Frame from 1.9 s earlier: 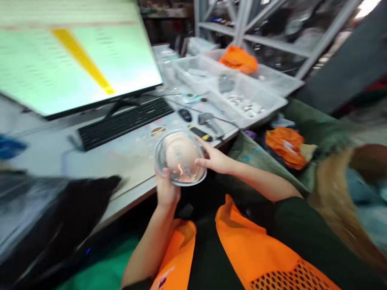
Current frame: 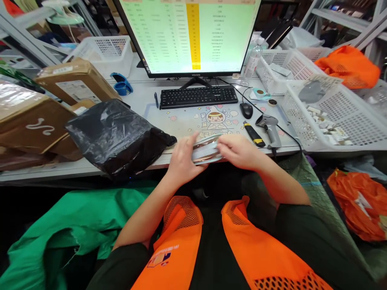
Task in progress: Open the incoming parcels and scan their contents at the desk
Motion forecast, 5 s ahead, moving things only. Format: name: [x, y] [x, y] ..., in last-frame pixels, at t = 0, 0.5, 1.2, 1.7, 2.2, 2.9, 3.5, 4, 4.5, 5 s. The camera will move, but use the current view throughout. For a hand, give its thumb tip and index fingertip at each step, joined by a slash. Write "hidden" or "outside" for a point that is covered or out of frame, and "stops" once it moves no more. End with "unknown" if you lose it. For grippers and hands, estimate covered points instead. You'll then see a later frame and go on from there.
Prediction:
clear round zip case with blue trim: [206, 150] [203, 145] [210, 154] [197, 157] [184, 134] stops
beige adhesive bra: hidden hidden [207, 158] [245, 135] [215, 162] [218, 174] [220, 183] [218, 202] [219, 198] [225, 172]
left hand: [206, 160]/[197, 135] [206, 152]/[199, 134] [194, 168]/[194, 146] [183, 157]/[178, 146] [205, 152]/[212, 138] [205, 160]/[212, 158] [206, 176]/[217, 173] [206, 182]/[215, 187] [206, 178]/[218, 184] [208, 160]/[216, 166]
right hand: [217, 146]/[224, 153] [211, 139]/[211, 144] [212, 165]/[212, 140] [245, 138]/[249, 129] [219, 164]/[217, 146] [223, 161]/[213, 152] [220, 159]/[215, 157] [220, 169]/[225, 172] [221, 163]/[226, 170] [227, 175]/[224, 157]

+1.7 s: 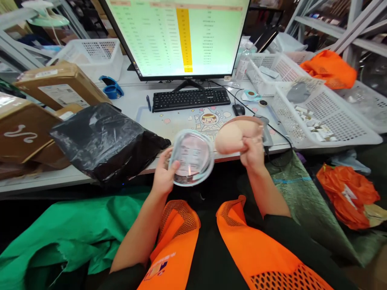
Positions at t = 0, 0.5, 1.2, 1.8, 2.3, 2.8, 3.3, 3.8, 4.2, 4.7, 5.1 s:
clear round zip case with blue trim: [192, 158] [178, 135] [178, 135] [178, 135] [178, 135] [178, 135] [178, 135] [185, 140] [197, 157] [195, 160] [199, 174]
beige adhesive bra: [238, 135] [209, 162] [213, 174] [215, 183] [214, 202] [215, 197] [220, 171] [217, 131] [232, 128] [212, 144] [200, 174]
left hand: [178, 158]/[172, 148] [199, 152]/[206, 138] [199, 160]/[207, 158] [201, 177]/[212, 173] [201, 182]/[211, 187] [201, 178]/[214, 184] [202, 161]/[211, 166] [190, 155]/[184, 145] [198, 176]/[193, 168] [200, 185]/[183, 170] unknown
right hand: [238, 137]/[241, 128] [214, 164]/[211, 146] [217, 161]/[208, 152] [214, 158]/[210, 157] [215, 168]/[220, 172] [216, 163]/[221, 170] [222, 174]/[219, 157] [221, 125]/[219, 123] [229, 129]/[236, 123] [208, 153]/[219, 125] [212, 165]/[209, 144]

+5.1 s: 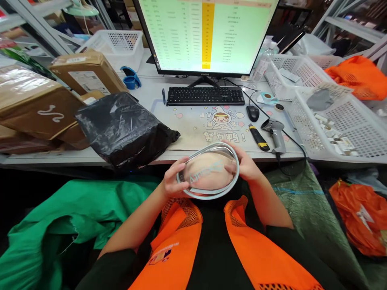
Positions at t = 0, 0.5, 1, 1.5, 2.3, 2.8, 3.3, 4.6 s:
clear round zip case with blue trim: [209, 172] [193, 182] [194, 214] [189, 194] [193, 206] [213, 166] hidden hidden
beige adhesive bra: [209, 172] [191, 180] [192, 211] [188, 191] [191, 208] [212, 167] hidden hidden
right hand: [223, 165]/[221, 144] [215, 179]/[209, 169] [205, 201]/[209, 202] [217, 195]/[218, 200] [214, 209]/[215, 214] [229, 183]/[230, 175] unknown

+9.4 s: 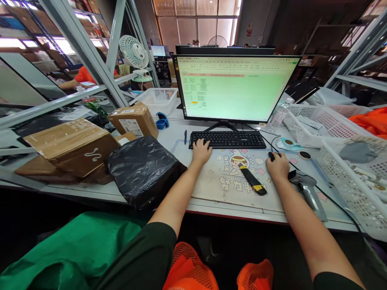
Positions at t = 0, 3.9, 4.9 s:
parcel wrapped in black plastic: [144, 172] [136, 177] hidden
grey barcode scanner: [309, 192] hidden [317, 194]
left hand: [210, 147]/[209, 141] [118, 210]/[109, 192] unknown

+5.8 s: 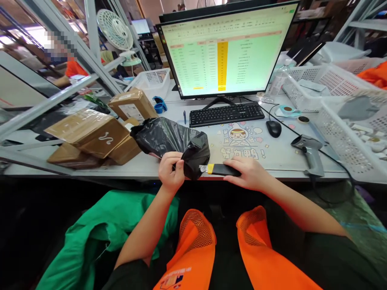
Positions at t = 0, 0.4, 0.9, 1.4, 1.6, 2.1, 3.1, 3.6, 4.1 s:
parcel wrapped in black plastic: [172, 143] [161, 164] [174, 161] [192, 149] [198, 154] [205, 148] [200, 153] [202, 153] [192, 153]
black and yellow utility knife: [221, 170] [210, 162] [142, 139] [167, 138] [176, 138] [269, 140] [253, 150] [242, 157] [242, 157]
left hand: [179, 160]/[180, 162] [140, 206]/[142, 187] [194, 179]/[192, 170] [180, 165]/[170, 155] [200, 170]/[196, 164] [196, 150]/[194, 141] [165, 162]/[158, 170] [190, 182]/[186, 187] [188, 178]/[173, 162]
right hand: [225, 176]/[223, 165] [213, 152]/[208, 161] [157, 139]/[162, 143] unknown

